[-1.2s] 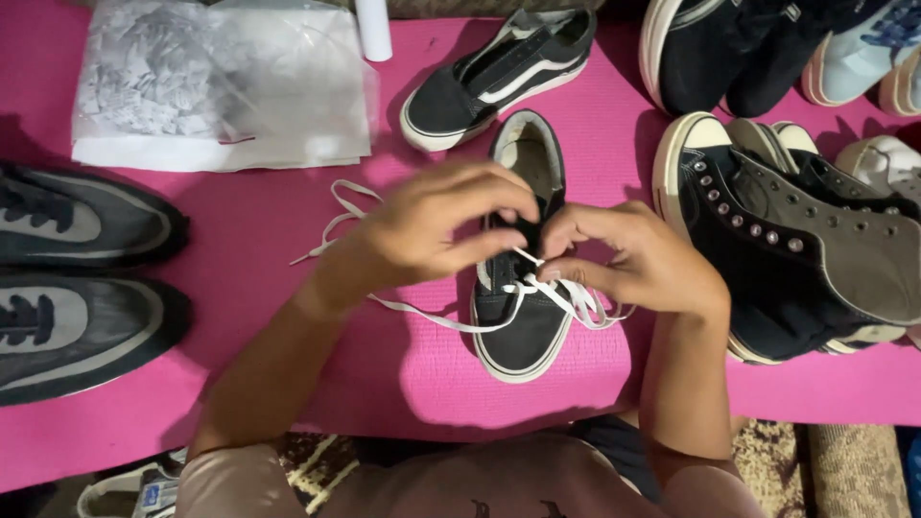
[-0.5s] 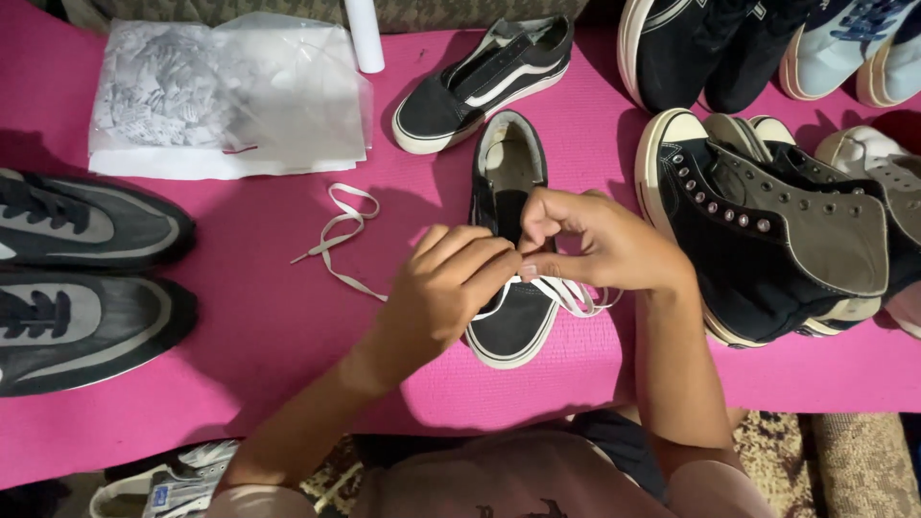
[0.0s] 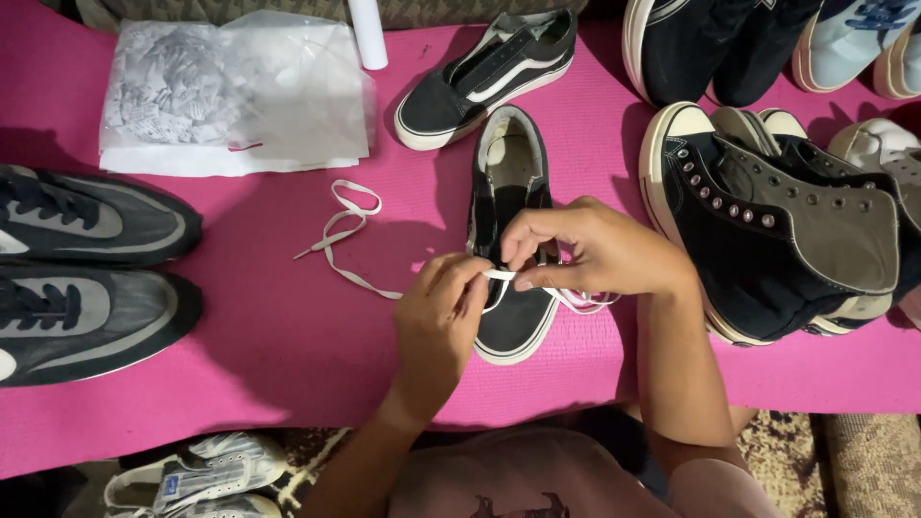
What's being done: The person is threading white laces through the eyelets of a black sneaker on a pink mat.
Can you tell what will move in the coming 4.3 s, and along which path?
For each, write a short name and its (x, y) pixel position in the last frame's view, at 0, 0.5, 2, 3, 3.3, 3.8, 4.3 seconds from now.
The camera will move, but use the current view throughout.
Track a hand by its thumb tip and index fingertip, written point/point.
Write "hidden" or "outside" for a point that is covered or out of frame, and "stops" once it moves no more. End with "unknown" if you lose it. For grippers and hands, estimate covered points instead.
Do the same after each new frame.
white shoelace: (509, 279) (516, 275) (515, 282) (505, 258) (505, 254) (500, 250) (494, 256)
black low-top sneaker with white stripe: (509, 235) (514, 231) (512, 236) (503, 232) (504, 228) (494, 225) (488, 220)
left hand: (485, 270)/(488, 263) (485, 264)/(475, 266) (499, 258)/(503, 229) (492, 263)/(476, 234) (491, 263)/(475, 236) (480, 262)/(462, 236) (486, 268)/(476, 244)
right hand: (513, 289)/(501, 265) (514, 242)/(520, 239) (511, 263)/(497, 253) (524, 235)/(520, 226) (557, 196)/(548, 196) (644, 132)/(632, 139) (553, 166)/(549, 158)

